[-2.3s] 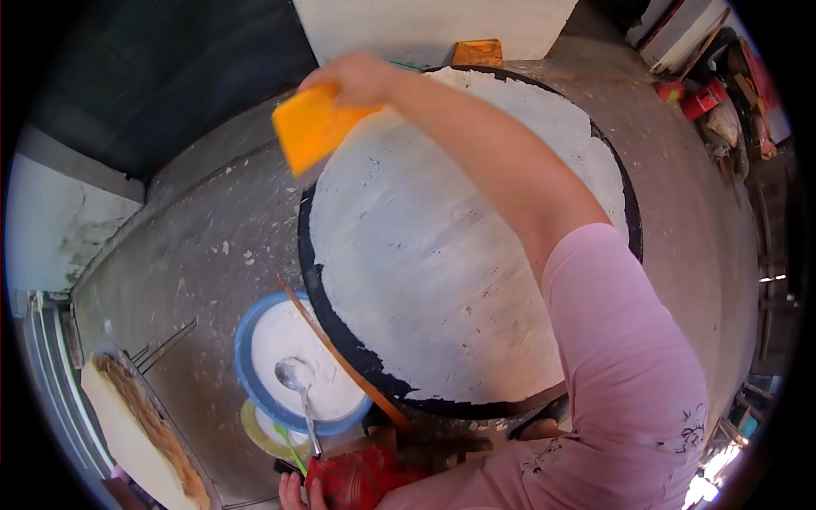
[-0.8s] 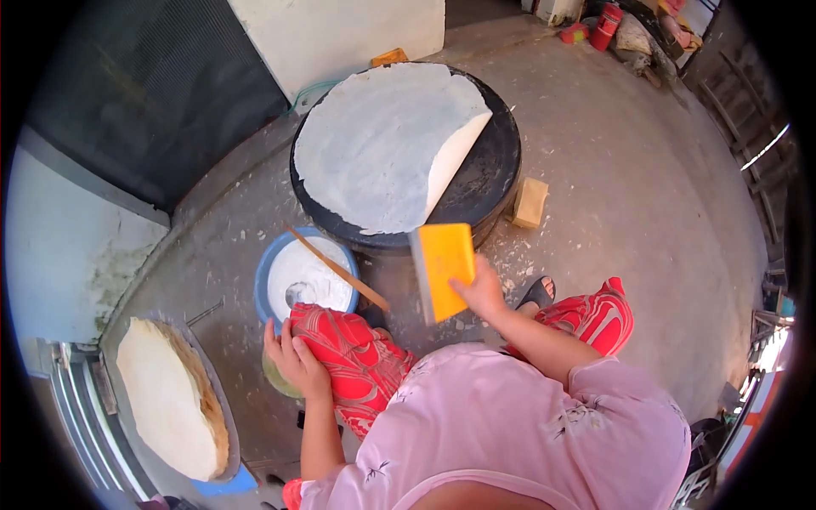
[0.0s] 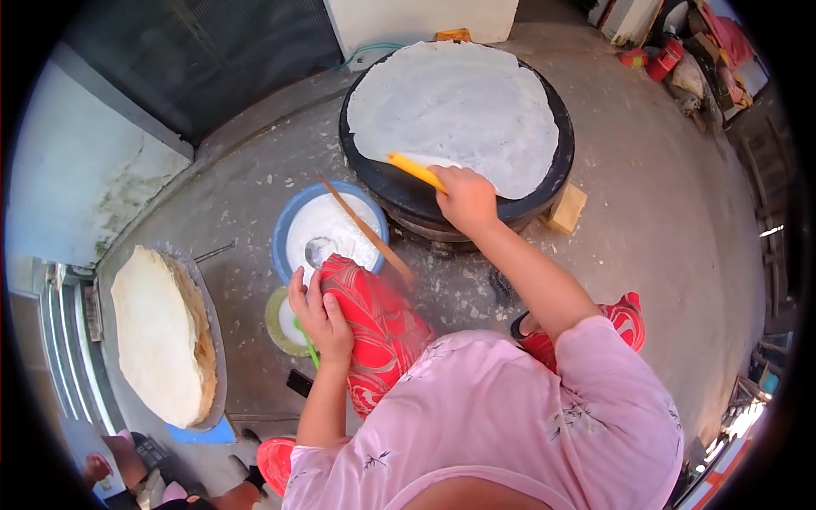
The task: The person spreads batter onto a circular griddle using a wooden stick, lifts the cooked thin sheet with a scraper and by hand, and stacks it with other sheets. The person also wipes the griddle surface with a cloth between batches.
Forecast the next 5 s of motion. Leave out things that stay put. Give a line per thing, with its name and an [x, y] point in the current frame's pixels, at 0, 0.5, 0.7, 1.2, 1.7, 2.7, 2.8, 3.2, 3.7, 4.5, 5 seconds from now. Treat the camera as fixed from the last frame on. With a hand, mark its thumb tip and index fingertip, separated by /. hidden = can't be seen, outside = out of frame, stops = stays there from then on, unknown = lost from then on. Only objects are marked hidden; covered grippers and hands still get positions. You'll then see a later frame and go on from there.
yellow plastic scraper: [417, 171] [495, 254] [483, 261] [474, 276] [477, 276] [449, 249] [462, 260] [460, 273] [466, 269] [473, 273] [472, 277]
beige wiping cloth: hidden hidden [201, 471] [213, 443] [216, 438] hidden hidden outside outside [651, 488] [273, 491]
left hand: [328, 292]/[318, 273] [311, 307]/[268, 294] [241, 371]/[211, 378] [219, 425]/[219, 427] [197, 442]/[200, 435] unknown
right hand: [442, 188]/[436, 172] [518, 261]/[510, 239] [504, 267]/[495, 247] [493, 277]/[484, 261] [495, 280]/[487, 260] [487, 269]/[480, 251] [487, 272]/[476, 253] [481, 279]/[475, 256] [485, 278]/[480, 256] [492, 279]/[485, 256] [492, 281]/[483, 259]

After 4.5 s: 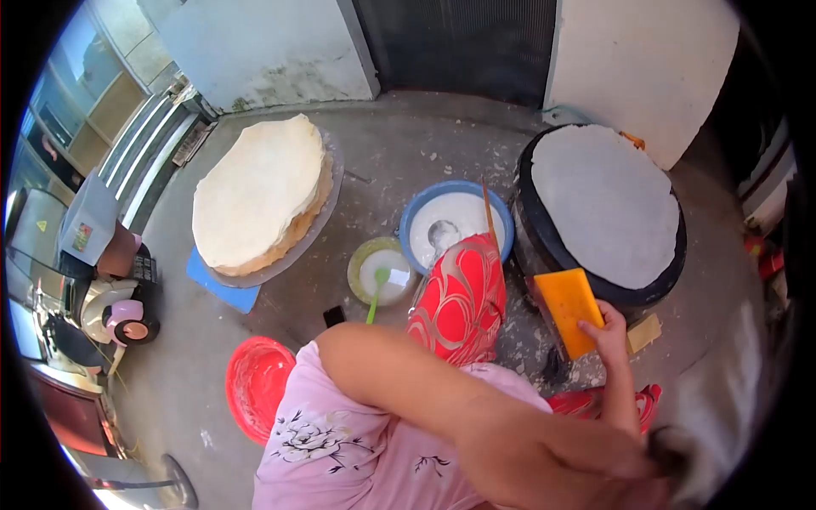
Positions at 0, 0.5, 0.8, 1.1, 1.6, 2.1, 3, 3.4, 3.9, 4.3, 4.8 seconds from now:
yellow plastic scraper: [569, 311] [565, 315] [566, 315] [568, 314] [569, 318] [566, 320] [568, 326] [627, 303] [595, 303] [617, 282] [605, 240]
beige wiping cloth: [714, 414] [368, 316] [264, 294] [245, 303] [252, 289] [233, 285] [240, 289] [244, 298] [253, 296] stops
left hand: outside [317, 372]/[357, 363] [266, 302]/[258, 296] [235, 300]/[232, 299] [256, 297]/[246, 292] [230, 293]/[220, 284] [254, 298]/[238, 288] [270, 279]/[256, 262] [448, 211]/[456, 183] [572, 251]/[594, 213] [587, 208]/[583, 203]
right hand: [580, 324]/[584, 304] [577, 327]/[582, 306] [577, 326]/[580, 308] [578, 325]/[581, 307] [579, 328]/[583, 311] [577, 330]/[581, 313] [578, 337]/[584, 320] [638, 308]/[643, 306] [599, 310]/[608, 310] [627, 294]/[635, 285] [604, 257]/[605, 250]

